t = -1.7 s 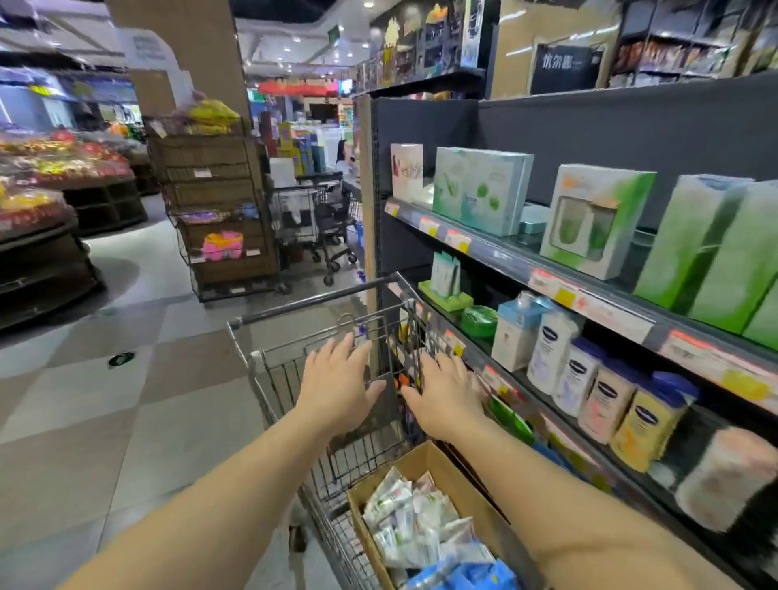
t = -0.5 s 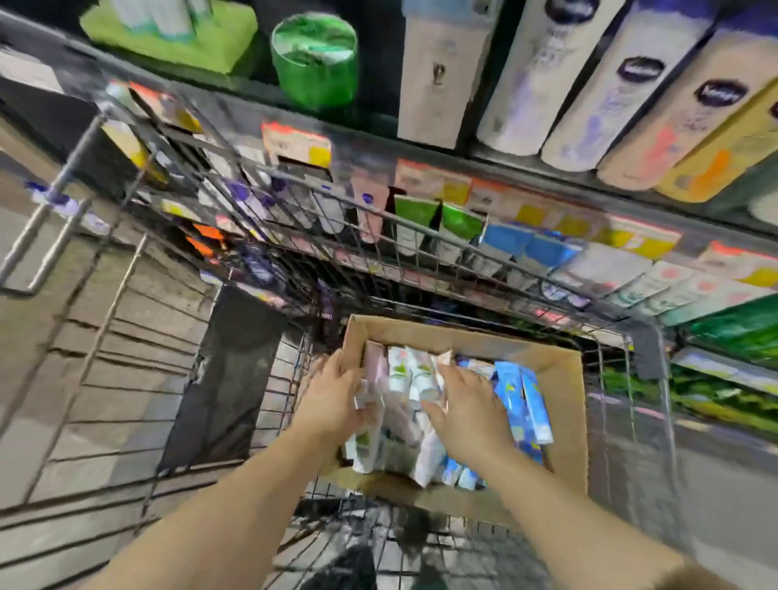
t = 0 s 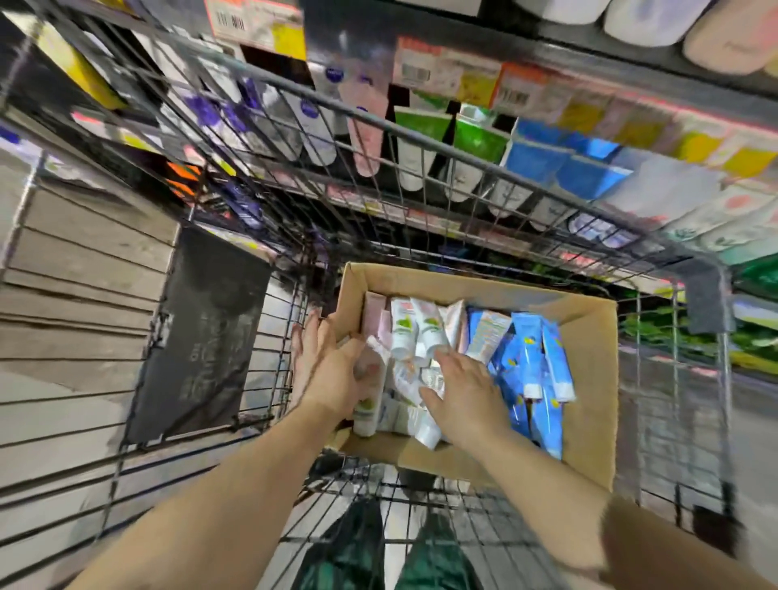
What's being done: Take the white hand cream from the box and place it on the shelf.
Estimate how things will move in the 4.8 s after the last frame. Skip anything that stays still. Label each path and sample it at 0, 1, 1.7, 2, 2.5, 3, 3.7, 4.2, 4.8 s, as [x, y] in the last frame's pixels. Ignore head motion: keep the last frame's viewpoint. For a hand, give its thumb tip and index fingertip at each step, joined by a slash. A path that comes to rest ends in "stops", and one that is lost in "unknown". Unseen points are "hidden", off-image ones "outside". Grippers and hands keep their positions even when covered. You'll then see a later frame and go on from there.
white hand cream tube with green leaf: hidden [478, 368] [536, 358] outside hidden hidden hidden hidden hidden
white hand cream tube with green leaf: [370, 392] [378, 361] [443, 332] outside hidden hidden hidden hidden hidden
left hand: [378, 376]/[366, 351] [405, 366]/[371, 370] [463, 333]/[451, 324] outside unknown
right hand: [421, 382]/[433, 344] [463, 383]/[472, 370] [513, 374]/[527, 360] outside unknown

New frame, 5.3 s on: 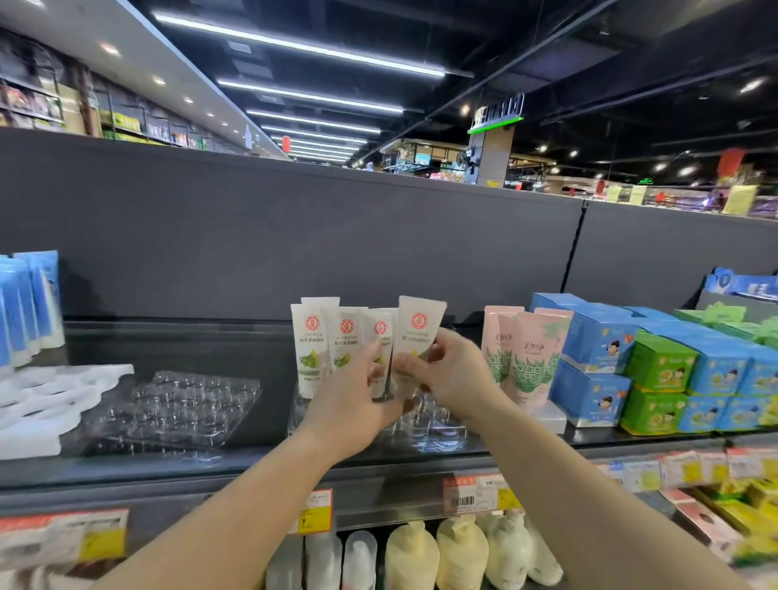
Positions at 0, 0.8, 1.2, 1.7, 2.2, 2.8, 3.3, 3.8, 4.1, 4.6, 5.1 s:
white hand cream tube with green leaf: [413, 343] [435, 344] [435, 349] [440, 341] [440, 353] stops
left hand: [410, 399]/[405, 349] [401, 424]/[401, 397] [402, 429]/[403, 409] [390, 420]/[397, 399] [153, 430]/[148, 401] unknown
right hand: [396, 355]/[404, 343] [416, 360]/[440, 347] [425, 369]/[448, 350] [402, 373]/[439, 327] [170, 406]/[193, 347] unknown

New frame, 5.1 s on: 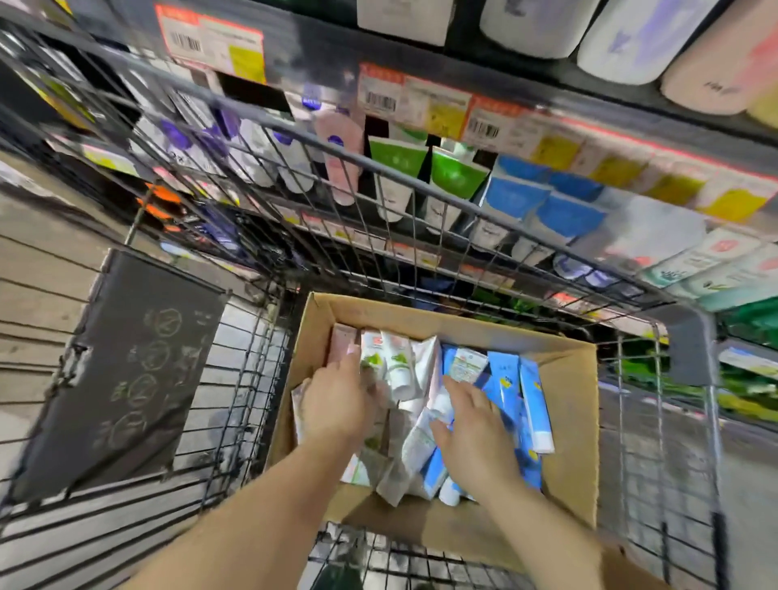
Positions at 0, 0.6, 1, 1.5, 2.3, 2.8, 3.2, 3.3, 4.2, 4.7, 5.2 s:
white hand cream tube with green leaf: [399, 365] [370, 365] [464, 351] [480, 381] outside hidden hidden hidden hidden hidden hidden
white hand cream tube with green leaf: [372, 355] [372, 355] [372, 355] [409, 376] hidden hidden hidden hidden hidden hidden hidden
left hand: [370, 380]/[354, 353] [366, 388]/[310, 352] [414, 391]/[370, 357] [411, 385]/[401, 409] unknown
right hand: [433, 415]/[443, 372] [380, 373]/[393, 376] [441, 369]/[452, 369] [459, 402]/[473, 398] outside unknown

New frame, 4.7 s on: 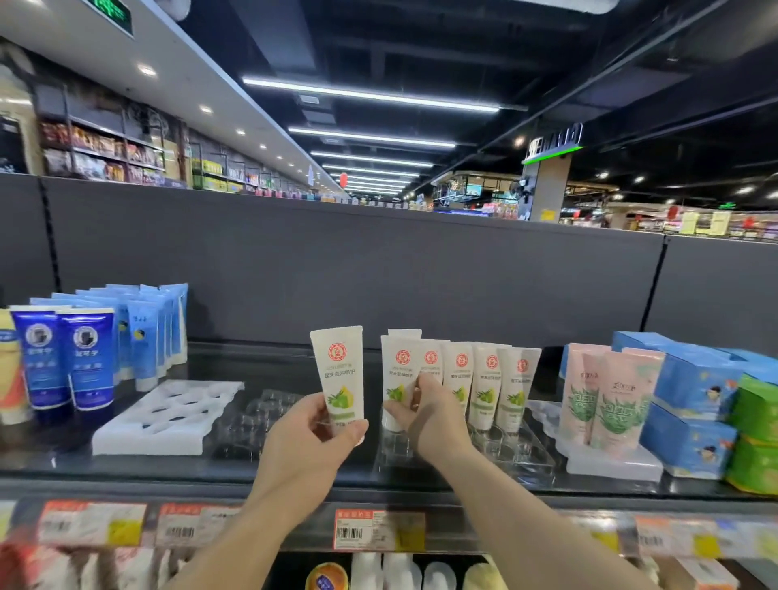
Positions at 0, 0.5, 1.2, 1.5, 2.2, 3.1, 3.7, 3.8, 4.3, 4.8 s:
white hand cream tube with green leaf: [342, 382] [345, 384] [464, 371] [434, 385] [433, 388] [435, 388] hidden hidden hidden hidden
left hand: [366, 419]/[351, 393] [366, 421]/[353, 394] [415, 445]/[400, 409] [411, 448]/[407, 437] [409, 447]/[403, 447] [407, 441]/[393, 416] outside unknown
right hand: [388, 400]/[403, 398] [389, 409]/[403, 400] [443, 386]/[451, 380] [424, 407]/[434, 394] [422, 410]/[434, 408] [425, 422]/[436, 417] outside outside unknown

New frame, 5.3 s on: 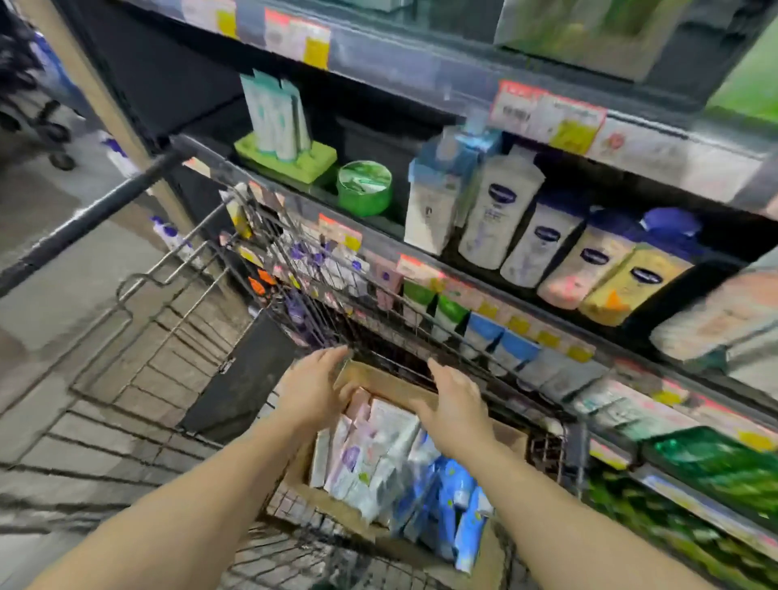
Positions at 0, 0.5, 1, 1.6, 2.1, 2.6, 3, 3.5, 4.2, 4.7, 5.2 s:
white hand cream tube with green leaf: hidden [386, 478] [386, 478] [396, 474] [423, 459] [451, 482] [449, 478] [469, 461] outside hidden hidden
white hand cream tube with green leaf: hidden [407, 435] [407, 435] [407, 435] [407, 435] [407, 435] [407, 444] [447, 436] outside hidden hidden
left hand: [359, 380]/[347, 346] [335, 434]/[339, 407] [332, 432]/[344, 422] [388, 501]/[386, 482] [418, 495]/[417, 485] [402, 454]/[393, 447] [398, 473]/[391, 464] [425, 468]/[432, 432] outside unknown
right hand: [415, 394]/[432, 356] [409, 446]/[426, 423] [408, 458]/[422, 435] [420, 487]/[433, 465] [417, 460]/[418, 466] [454, 482]/[451, 479] [453, 474]/[450, 473] [471, 448]/[467, 445] outside unknown

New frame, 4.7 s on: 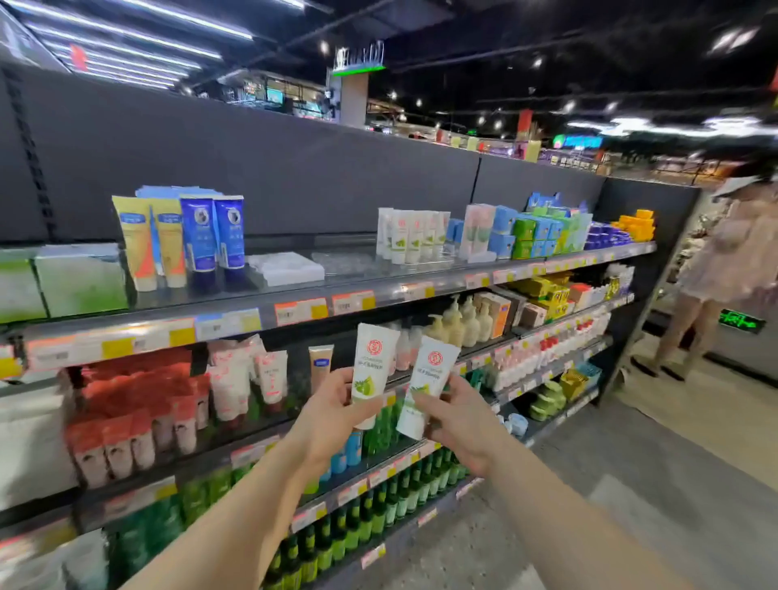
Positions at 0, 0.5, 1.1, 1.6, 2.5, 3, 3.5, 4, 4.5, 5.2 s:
white hand cream tube with green leaf: [425, 387] [458, 261] [434, 227] [428, 233] [430, 235] [430, 235] [430, 235] [430, 235] [430, 235] hidden
white hand cream tube with green leaf: [371, 372] [396, 249] [417, 234] [415, 236] [451, 221] [438, 234] [435, 236] [442, 235] [442, 235] hidden
left hand: [383, 398]/[373, 373] [406, 267]/[396, 250] [428, 247]/[421, 232] [427, 248]/[420, 233] [446, 245]/[438, 234] [431, 258]/[419, 250] [431, 258]/[418, 249] [434, 252]/[421, 243] [299, 344]/[260, 328] unknown
right hand: [412, 396]/[415, 377] [449, 268]/[451, 260] [429, 237]/[433, 231] [426, 243]/[428, 240] [447, 227]/[447, 224] [439, 240]/[438, 229] [437, 245]/[437, 237] [447, 240]/[448, 227] [316, 324]/[296, 304] unknown

